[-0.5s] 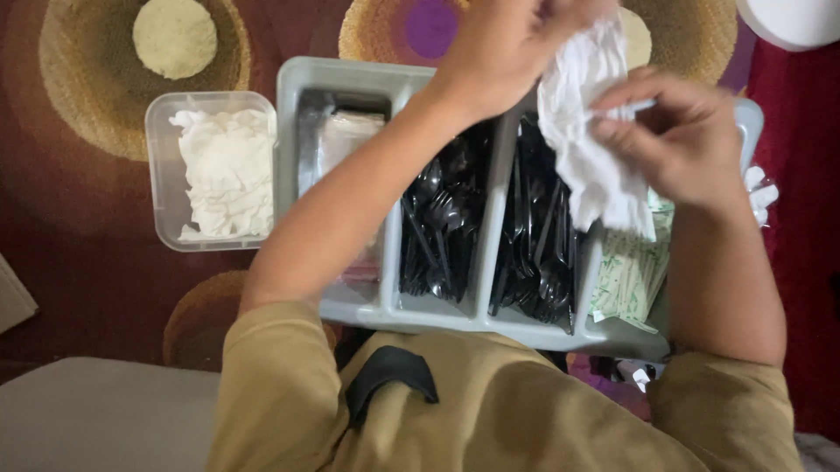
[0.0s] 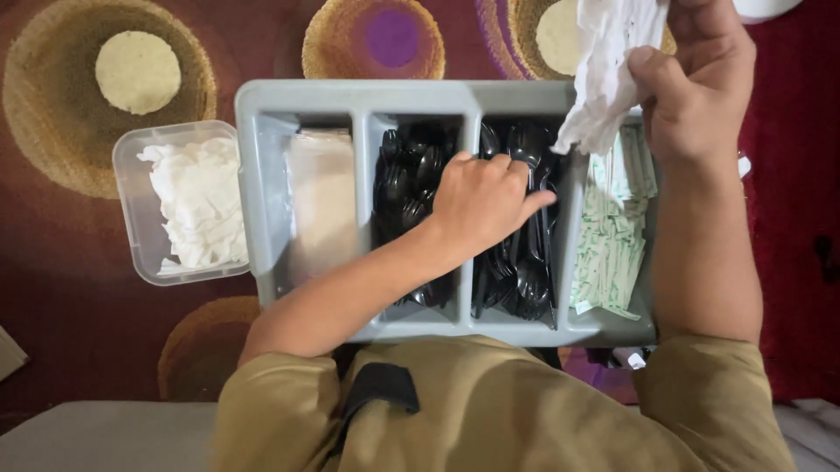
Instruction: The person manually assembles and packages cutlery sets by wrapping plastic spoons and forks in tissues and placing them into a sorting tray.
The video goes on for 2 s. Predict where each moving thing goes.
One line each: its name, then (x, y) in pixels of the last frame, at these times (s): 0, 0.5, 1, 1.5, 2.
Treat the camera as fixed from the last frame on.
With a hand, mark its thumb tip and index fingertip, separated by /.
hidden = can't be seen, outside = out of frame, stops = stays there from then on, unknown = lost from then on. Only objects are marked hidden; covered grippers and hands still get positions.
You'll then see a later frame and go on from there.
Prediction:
white tissue: (606, 63) (577, 77) (548, 91) (534, 71) (503, 88)
black plastic fork: hidden hidden (503, 69) (541, 112) (511, 138)
left hand: (555, 200)/(507, 190) (522, 167)/(517, 178) (479, 196)/(473, 205) (501, 194)/(523, 196) (514, 179)/(500, 133)

